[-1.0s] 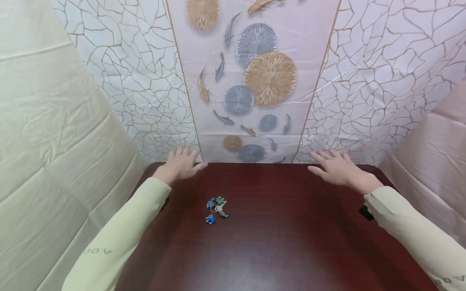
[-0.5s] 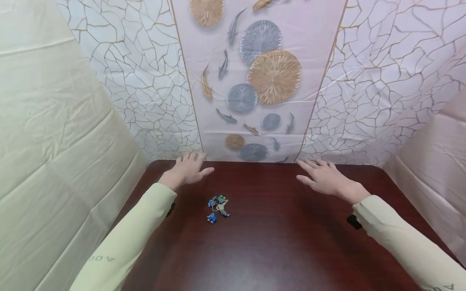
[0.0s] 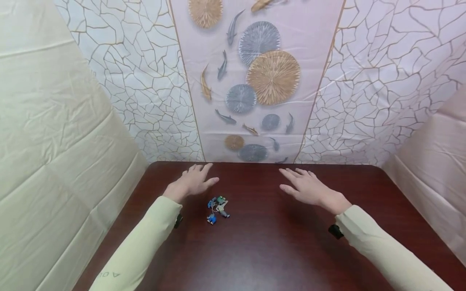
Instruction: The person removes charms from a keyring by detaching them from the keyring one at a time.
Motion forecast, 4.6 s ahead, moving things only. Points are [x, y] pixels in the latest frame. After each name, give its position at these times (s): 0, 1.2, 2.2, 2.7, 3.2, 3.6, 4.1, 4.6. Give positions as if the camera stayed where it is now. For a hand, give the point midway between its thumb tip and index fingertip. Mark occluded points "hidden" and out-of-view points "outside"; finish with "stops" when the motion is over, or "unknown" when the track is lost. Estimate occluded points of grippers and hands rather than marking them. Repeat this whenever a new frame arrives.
keyring with figure charms: [218, 205] [218, 205] [221, 205] [220, 206] [223, 208] [231, 204] [238, 197] [236, 197]
small blue figure charm: [211, 219] [211, 219] [211, 219] [215, 217] [221, 212] [231, 210] [238, 202] [235, 199]
left hand: [220, 170] [223, 200] [220, 207] [223, 204] [228, 201] [235, 196] [242, 188] [245, 185]
right hand: [284, 177] [245, 199] [227, 213] [225, 210] [230, 204] [236, 198] [247, 194] [242, 201]

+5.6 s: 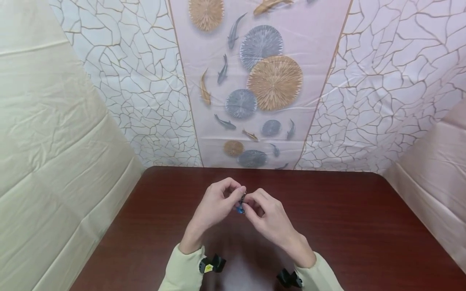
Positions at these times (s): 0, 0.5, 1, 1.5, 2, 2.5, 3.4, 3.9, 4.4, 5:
keyring with figure charms: [241, 205] [243, 203] [245, 208] [246, 210] [245, 210] [241, 211] [244, 210] [248, 215] [257, 217] [264, 218]
small blue figure charm: hidden hidden hidden [259, 204] hidden hidden hidden [265, 212] [277, 208] [283, 205]
left hand: [249, 192] [249, 194] [254, 194] [256, 196] [254, 195] [253, 195] [253, 196] [259, 201] [263, 204] [270, 206]
right hand: [248, 204] [249, 206] [256, 206] [257, 204] [249, 213] [251, 207] [257, 213] [260, 210] [267, 202] [273, 199]

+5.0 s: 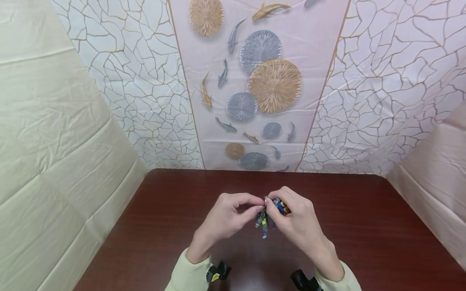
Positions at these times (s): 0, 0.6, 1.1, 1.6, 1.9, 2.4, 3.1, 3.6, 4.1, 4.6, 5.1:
keyring with figure charms: [263, 219] [268, 220] [265, 214] [261, 214] [265, 210] [261, 216] [260, 216] [260, 217] [260, 218] [261, 218] [257, 217]
left hand: [269, 207] [271, 208] [267, 202] [264, 200] [267, 197] [267, 198] [265, 198] [264, 199] [262, 202] [264, 201] [260, 200]

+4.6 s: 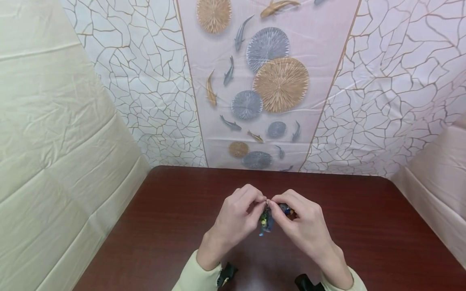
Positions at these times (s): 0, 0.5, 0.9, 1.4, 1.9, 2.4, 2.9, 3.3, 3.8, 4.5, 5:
small blue figure charm: [286, 209] [282, 213] [286, 211] [285, 213] [284, 215] [282, 217] [289, 217] [304, 214] [319, 214] [332, 227] [334, 228]
right hand: [276, 204] [271, 206] [274, 205] [273, 205] [272, 210] [270, 214] [278, 214] [292, 212] [309, 213] [328, 220] [333, 219]

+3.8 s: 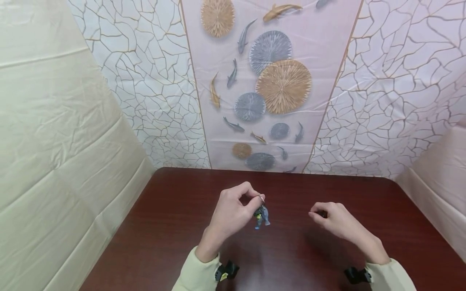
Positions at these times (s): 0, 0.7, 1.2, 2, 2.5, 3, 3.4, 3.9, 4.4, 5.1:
keyring with figure charms: [261, 214] [263, 215] [261, 215] [263, 219] [263, 219] [263, 220] [262, 220] [262, 219] [261, 220] [259, 224]
small blue figure charm: [322, 213] [336, 228] stops
right hand: [313, 214] [331, 220] [337, 220] [329, 210] [309, 200] [299, 201] [286, 208] [270, 213] stops

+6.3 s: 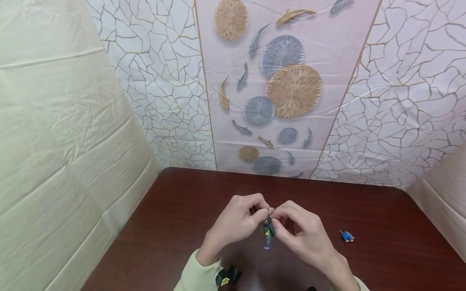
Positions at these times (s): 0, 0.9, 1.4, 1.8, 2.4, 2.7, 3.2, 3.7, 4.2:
keyring with figure charms: [269, 228] [278, 226] [278, 227] [279, 226] [278, 226] [278, 234] [280, 231] stops
left hand: [273, 211] [283, 212] [285, 212] [288, 208] [287, 207] [286, 213] stops
right hand: [277, 221] [288, 221] [287, 224] [289, 222] [288, 220] [287, 224] stops

